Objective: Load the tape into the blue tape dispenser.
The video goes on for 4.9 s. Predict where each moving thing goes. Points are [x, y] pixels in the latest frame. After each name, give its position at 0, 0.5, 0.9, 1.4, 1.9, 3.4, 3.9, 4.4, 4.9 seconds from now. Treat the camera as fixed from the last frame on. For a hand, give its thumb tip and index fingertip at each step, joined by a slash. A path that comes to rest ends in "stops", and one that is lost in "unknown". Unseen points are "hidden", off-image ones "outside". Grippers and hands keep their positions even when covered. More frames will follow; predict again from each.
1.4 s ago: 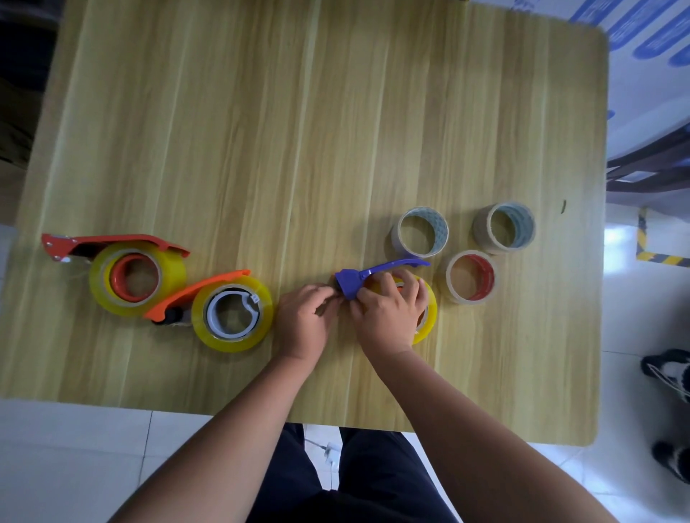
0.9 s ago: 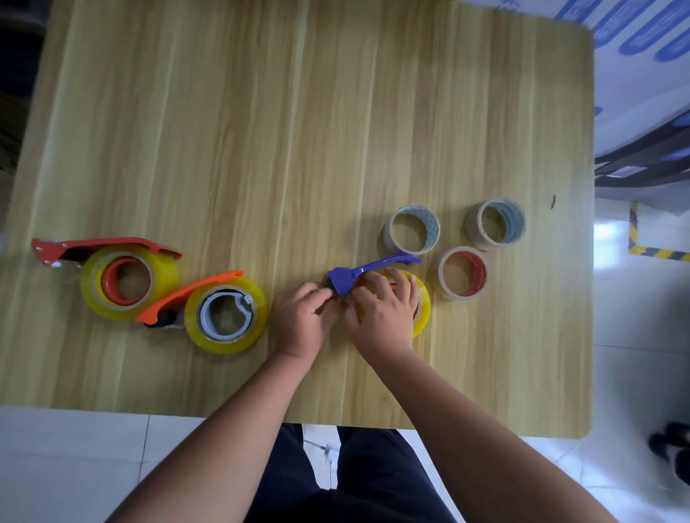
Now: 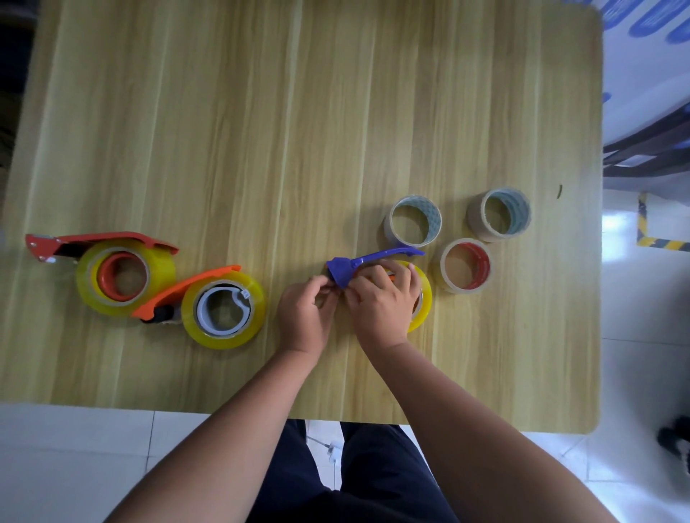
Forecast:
left hand: [331, 293]/[332, 283] [336, 290]/[325, 278] [341, 286]/[320, 249] [341, 284]/[342, 258] [337, 282]/[344, 249] [340, 300]/[331, 289] [331, 294]/[330, 288] [319, 284]/[317, 282] [328, 286]/[324, 280]
right hand: [353, 280]/[355, 289] [343, 285]/[357, 288] [354, 286]/[355, 284] [356, 281]/[358, 280] [354, 276]/[356, 278] [349, 321]/[362, 255] [359, 309]/[360, 249] [356, 310]/[358, 249] [346, 276]/[360, 258]

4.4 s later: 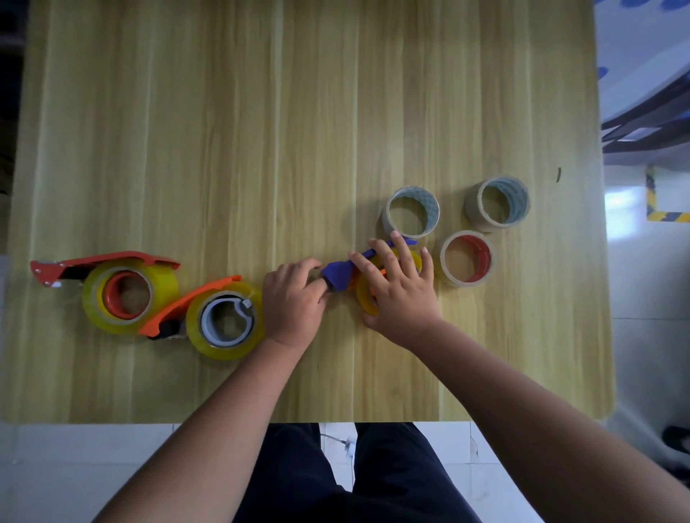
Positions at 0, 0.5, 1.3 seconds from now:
left hand: [320, 287]/[318, 286] [329, 289]/[324, 283] [320, 300]/[319, 256]
right hand: [359, 311]/[355, 251] [345, 278]/[358, 258] [383, 325]/[407, 249]

